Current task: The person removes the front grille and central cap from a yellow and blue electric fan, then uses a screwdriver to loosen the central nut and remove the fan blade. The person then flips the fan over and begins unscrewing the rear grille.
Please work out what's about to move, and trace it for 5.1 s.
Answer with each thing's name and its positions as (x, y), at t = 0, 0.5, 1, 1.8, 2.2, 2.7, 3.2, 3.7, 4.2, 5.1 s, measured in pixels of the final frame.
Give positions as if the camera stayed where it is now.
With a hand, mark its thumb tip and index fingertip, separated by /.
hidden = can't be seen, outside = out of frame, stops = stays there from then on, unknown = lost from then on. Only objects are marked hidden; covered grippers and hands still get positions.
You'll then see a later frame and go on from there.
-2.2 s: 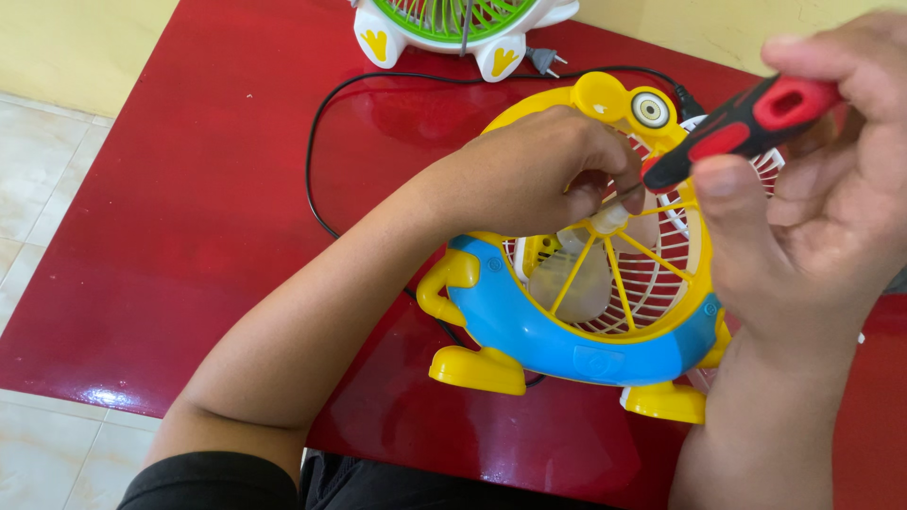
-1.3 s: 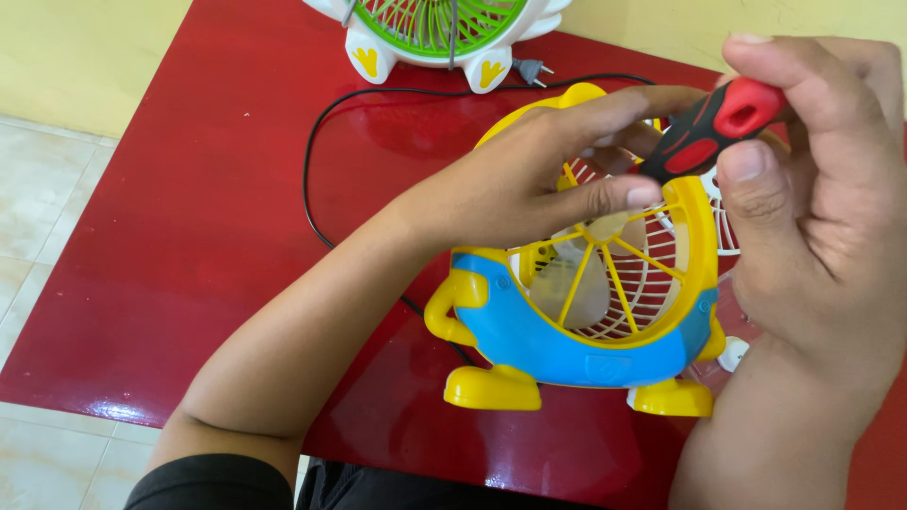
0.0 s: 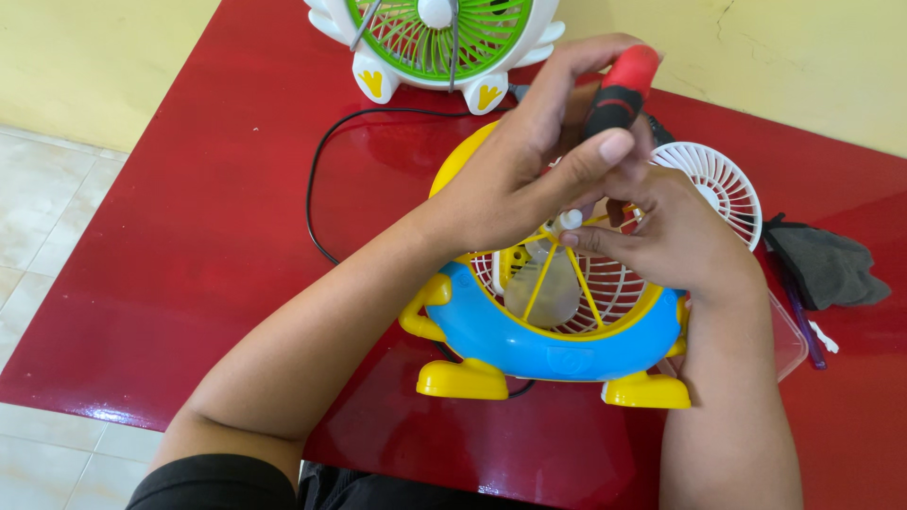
red and black screwdriver: (601, 130) (587, 141) (580, 142) (567, 132) (548, 128) (554, 121) (555, 130) (557, 130) (567, 132) (568, 141)
left hand: (613, 142)/(623, 51) (603, 105)/(622, 52) (604, 102)/(632, 46) (593, 95)/(622, 43) (602, 99)/(600, 35) (603, 96)/(576, 21) (611, 107)/(583, 52) (611, 113)/(592, 57) (631, 122)/(576, 76) (588, 105)/(617, 49)
right hand: (572, 246)/(579, 212) (568, 246)/(567, 214) (557, 244)/(560, 208) (558, 245)/(560, 206) (556, 241)/(567, 211) (558, 239)/(563, 203) (562, 241)/(568, 208) stops

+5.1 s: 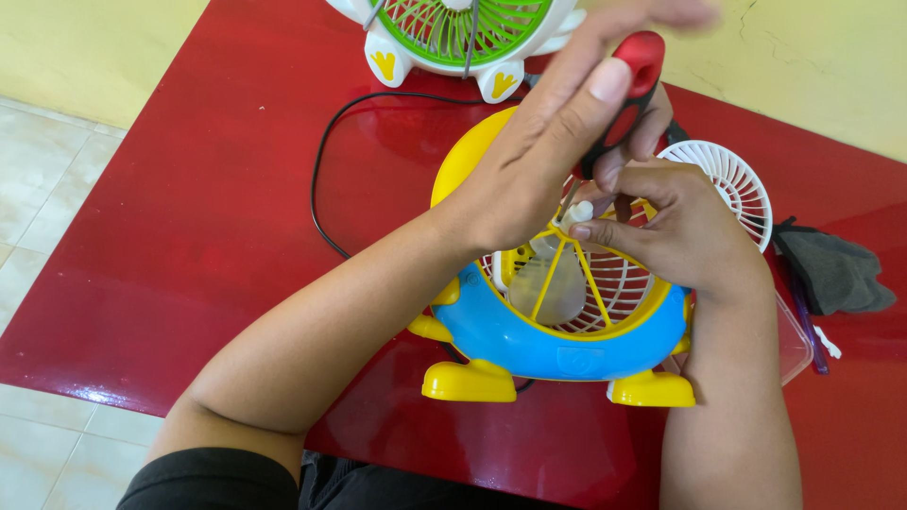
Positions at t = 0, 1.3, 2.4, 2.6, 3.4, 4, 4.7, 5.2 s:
red and black screwdriver: (604, 136) (616, 149) (613, 147) (602, 140) (604, 141) (602, 132) (589, 153) (616, 157)
left hand: (630, 99)/(663, 40) (692, 164)/(651, 118) (647, 120)/(671, 109) (654, 143)/(640, 95) (634, 142)/(661, 69) (653, 129)/(649, 70) (653, 161)/(617, 110) (676, 174)/(661, 98)

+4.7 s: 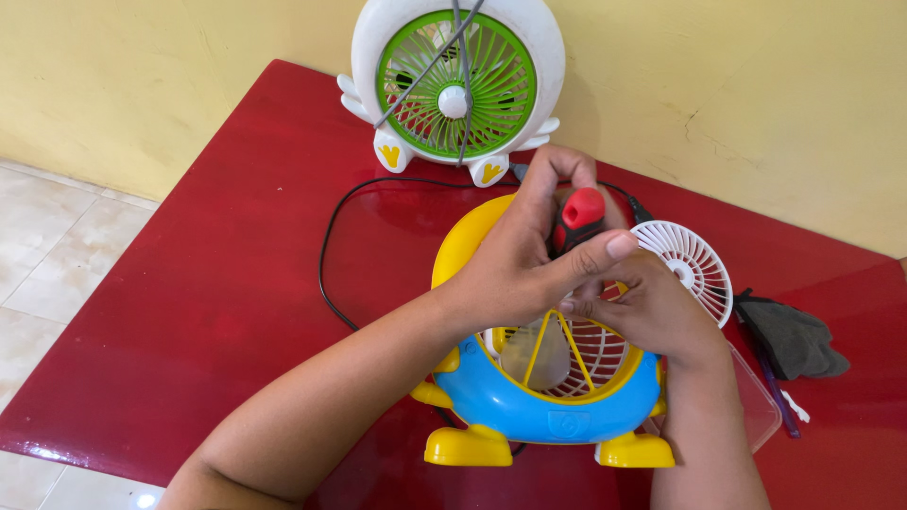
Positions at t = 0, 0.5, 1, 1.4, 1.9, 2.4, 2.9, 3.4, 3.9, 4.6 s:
red and black screwdriver: (567, 238) (588, 242) (587, 232) (584, 226) (559, 207) (528, 195) (540, 202) (566, 217) stops
small white plastic hub nut: hidden hidden (567, 287) (570, 285) (577, 279) (582, 281) (729, 325) (743, 381) (739, 386) (734, 387)
left hand: (615, 246)/(586, 206) (633, 256)/(619, 198) (614, 223)/(628, 183) (615, 225)/(623, 178) (552, 180)/(578, 162) (508, 160)/(532, 144) (528, 164)/(546, 148) (563, 180)/(578, 170) (581, 180)/(588, 176) (580, 183)/(594, 172)
right hand: (564, 310)/(567, 280) (569, 300)/(574, 269) (566, 307)/(567, 280) (568, 305)/(576, 283) (574, 297)/(568, 273) (582, 300)/(574, 274) (725, 341)/(727, 311) (739, 394)/(741, 371) (731, 398)/(732, 375) (721, 401)/(720, 379)

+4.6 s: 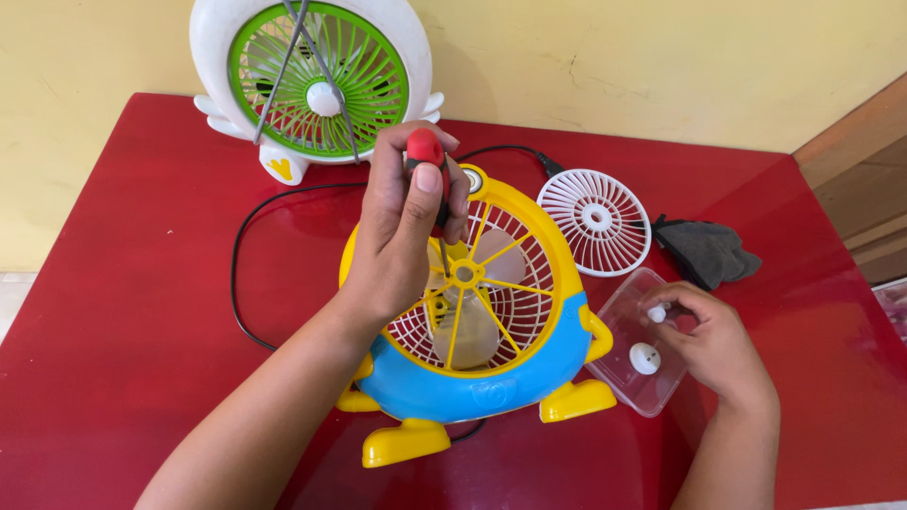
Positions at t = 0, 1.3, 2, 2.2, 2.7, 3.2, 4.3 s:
red and black screwdriver: (437, 201) (442, 204) (441, 200) (441, 201) (438, 204) (528, 268) (637, 328)
small white plastic hub nut: (658, 312) (654, 308) (660, 311) (657, 313) (633, 321) hidden (639, 313)
left hand: (432, 165)/(449, 149) (437, 169)/(450, 157) (438, 167)/(452, 157) (438, 166)/(452, 156) (429, 175)/(444, 163) (544, 297)/(562, 258) (440, 391)/(399, 309)
right hand: (650, 327)/(645, 307) (645, 317)/(650, 305) (644, 321)/(651, 311) (642, 322)/(649, 312) (637, 317)/(635, 306) (668, 322)/(648, 300) (615, 332)/(596, 332)

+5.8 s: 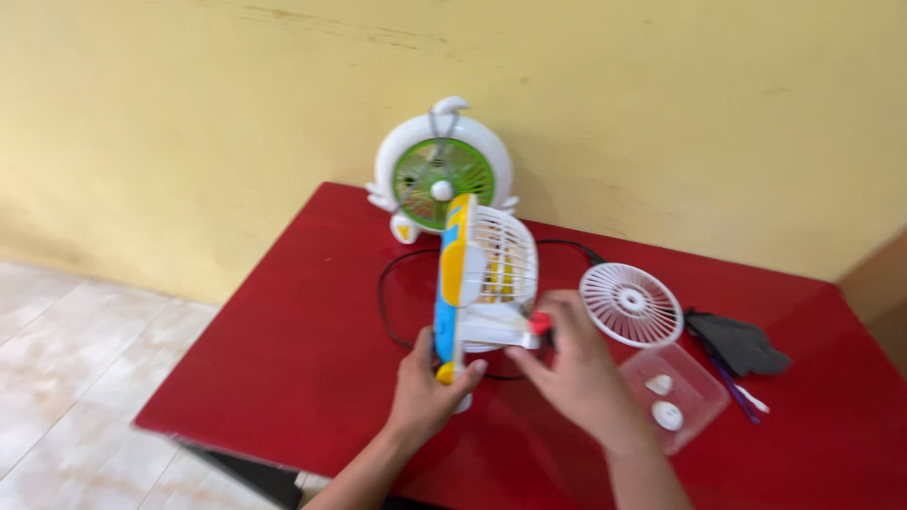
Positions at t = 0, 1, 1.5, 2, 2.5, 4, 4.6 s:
red and black screwdriver: (539, 324) (568, 340) (564, 343) (562, 339) (572, 337) (574, 345) (562, 314)
yellow and blue fan: (485, 283) (476, 316) (478, 325) (469, 317) (471, 282) (481, 266) (487, 277)
left hand: (482, 360)/(454, 337) (504, 391)/(504, 378) (510, 413)/(511, 428) (485, 418)/(475, 413) (474, 356)/(470, 275) (465, 317)/(458, 262) (477, 304)/(488, 275)
right hand: (514, 350)/(540, 315) (546, 339)/(558, 341) (542, 340)/(554, 346) (541, 340)/(548, 347) (544, 349)/(552, 334) (586, 355)/(584, 329) (562, 311)/(572, 282)

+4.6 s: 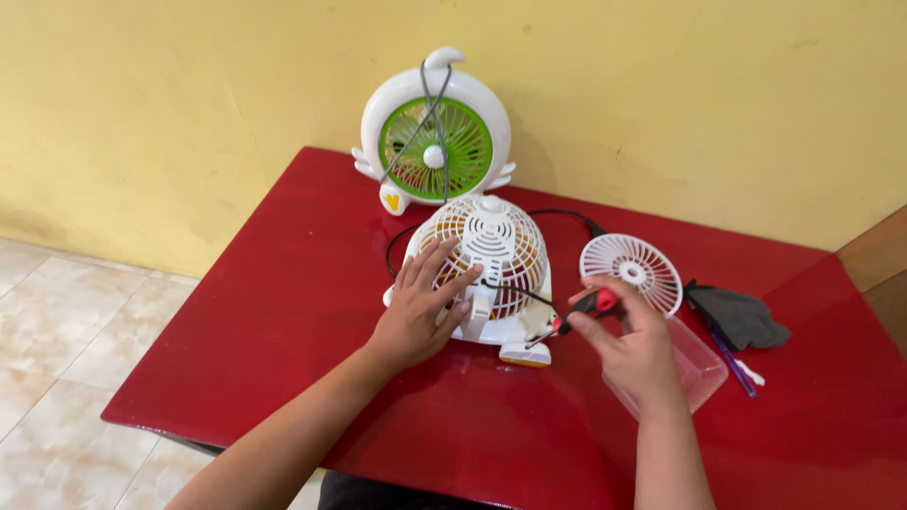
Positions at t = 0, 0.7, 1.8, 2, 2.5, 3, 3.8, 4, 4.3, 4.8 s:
red and black screwdriver: (571, 320) (534, 341) (559, 331) (564, 327) (558, 326) (559, 322) (548, 326) (553, 331) (554, 321) (554, 335)
yellow and blue fan: (478, 273) (456, 275) (474, 279) (481, 284) (474, 281) (476, 273) stops
left hand: (466, 305)/(479, 270) (560, 318)/(568, 258) (551, 365)/(579, 314) (562, 377)/(570, 325) (545, 370)/(554, 324) (547, 369)/(559, 322) (544, 383)/(539, 352) (536, 367)/(559, 337) (545, 376)/(553, 334) (536, 367)/(555, 351)
right hand: (571, 317)/(584, 281) (536, 335)/(532, 293) (559, 347)/(556, 303) (549, 331)/(559, 293) (546, 330)/(557, 297) (547, 329)/(546, 292) (552, 331)/(539, 305) (564, 338)/(553, 304) (550, 332)/(558, 289) (566, 338)/(554, 319)

